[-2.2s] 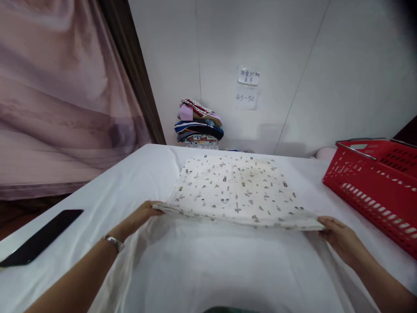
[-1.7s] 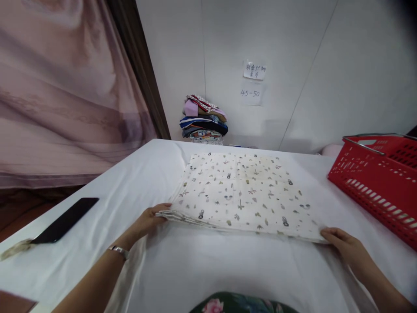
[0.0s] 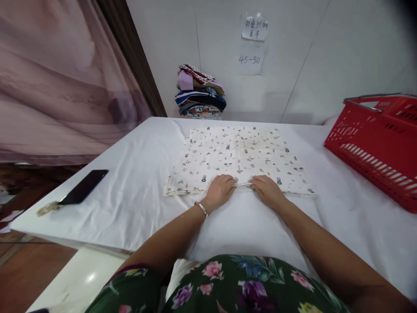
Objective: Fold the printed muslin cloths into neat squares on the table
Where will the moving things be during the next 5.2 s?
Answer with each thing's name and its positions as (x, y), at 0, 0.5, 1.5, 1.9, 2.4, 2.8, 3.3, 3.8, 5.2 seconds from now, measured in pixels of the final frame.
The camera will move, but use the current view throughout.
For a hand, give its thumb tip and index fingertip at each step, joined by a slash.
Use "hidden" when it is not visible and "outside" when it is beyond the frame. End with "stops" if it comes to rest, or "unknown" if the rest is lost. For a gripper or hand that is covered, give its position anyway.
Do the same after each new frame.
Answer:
left hand: (235, 187)/(237, 184) (244, 186)/(243, 189) (244, 189)/(246, 188) (241, 189)/(244, 188) (244, 192)/(244, 191) (241, 188)/(247, 187) (237, 187)/(246, 186) stops
right hand: (254, 185)/(248, 183) (256, 185)/(249, 181) (258, 186)/(253, 188) (257, 187)/(253, 190) (257, 189)/(251, 190) (258, 188)/(253, 189) (311, 179)/(305, 179) (311, 186)/(319, 193) (314, 183)/(320, 186)

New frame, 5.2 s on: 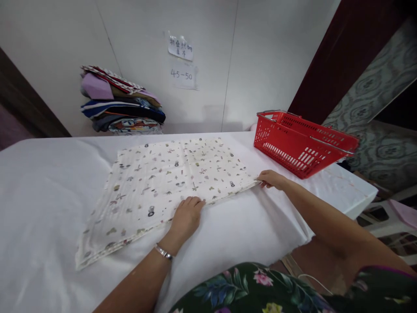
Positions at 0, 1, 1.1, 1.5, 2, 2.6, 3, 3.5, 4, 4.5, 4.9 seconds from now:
left hand: (193, 211)/(205, 204) (196, 213)/(208, 206) (196, 213)/(208, 206) (206, 210)/(208, 207) (208, 202)/(209, 206) (218, 201)/(217, 202) (214, 198)/(215, 197) (223, 198)/(222, 200) (225, 199)/(227, 199) stops
right hand: (255, 180)/(259, 181) (249, 188)/(244, 187) (246, 191)/(241, 190) (238, 194)/(232, 194) (238, 191)/(233, 193) (238, 193)/(233, 193) (237, 195)/(232, 193) (238, 193)/(233, 193) stops

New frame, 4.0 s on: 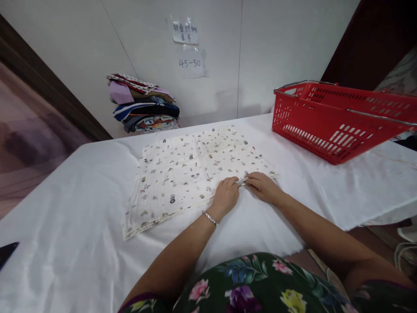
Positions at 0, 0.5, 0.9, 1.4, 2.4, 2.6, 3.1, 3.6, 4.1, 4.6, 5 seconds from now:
white printed muslin cloth: (197, 166) (197, 167) (198, 167) (196, 167) (205, 172) (200, 172) (189, 179) (183, 176) (185, 172) (181, 173) (180, 172)
left hand: (237, 188)/(239, 187) (236, 190)/(239, 189) (236, 190)/(239, 189) (235, 191)/(237, 188) (215, 205)/(216, 203) (184, 219)/(188, 212) (130, 252)/(130, 246) (128, 240)/(128, 240) (129, 231)/(125, 235) (120, 239)/(116, 239) (119, 238)/(121, 236)
right hand: (249, 186)/(243, 184) (250, 185)/(247, 187) (250, 185)/(246, 185) (252, 184)/(246, 182) (242, 196)/(234, 183) (229, 203)/(220, 190) (147, 230)/(142, 228) (134, 226)/(130, 226) (133, 228)/(127, 227) (134, 230)/(126, 233) (128, 240)/(127, 238)

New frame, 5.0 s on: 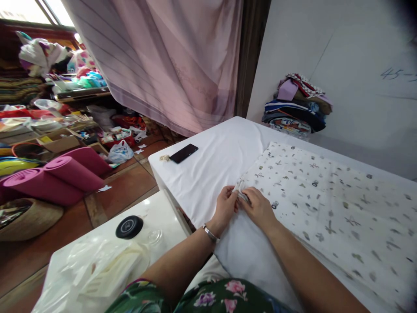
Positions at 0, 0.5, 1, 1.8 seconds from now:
right hand: (242, 198)/(240, 195) (248, 191)/(245, 193) stops

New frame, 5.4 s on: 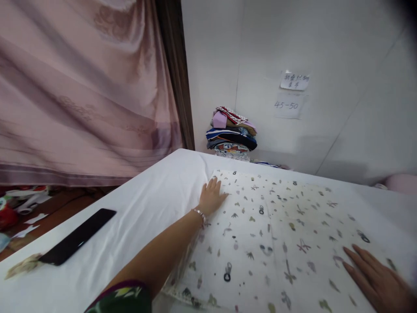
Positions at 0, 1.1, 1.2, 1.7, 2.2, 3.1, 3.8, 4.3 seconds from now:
white printed muslin cloth: (277, 222) (277, 222) (277, 222) (277, 222) (277, 222) (277, 222) (277, 222) (283, 235)
left hand: (224, 191)/(219, 182) (235, 220)/(230, 202) (240, 225)/(234, 205) (238, 223)/(233, 206) (230, 210)/(224, 194) (233, 210)/(225, 196) (219, 212)/(212, 197) (192, 247)/(187, 240)

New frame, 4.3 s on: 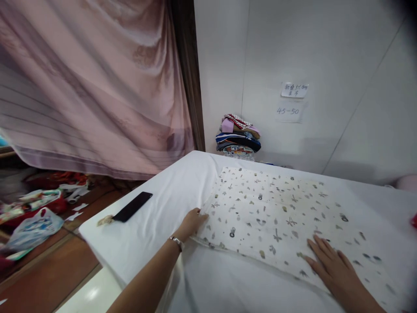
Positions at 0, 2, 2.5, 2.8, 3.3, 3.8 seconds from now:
white printed muslin cloth: (272, 209) (296, 219) (312, 230) (313, 225) (312, 221) (311, 221)
right hand: (310, 261)/(306, 242) (316, 225)/(312, 218) (393, 271)/(388, 270) (395, 270)/(393, 278) (395, 280)/(412, 300) (408, 299)/outside

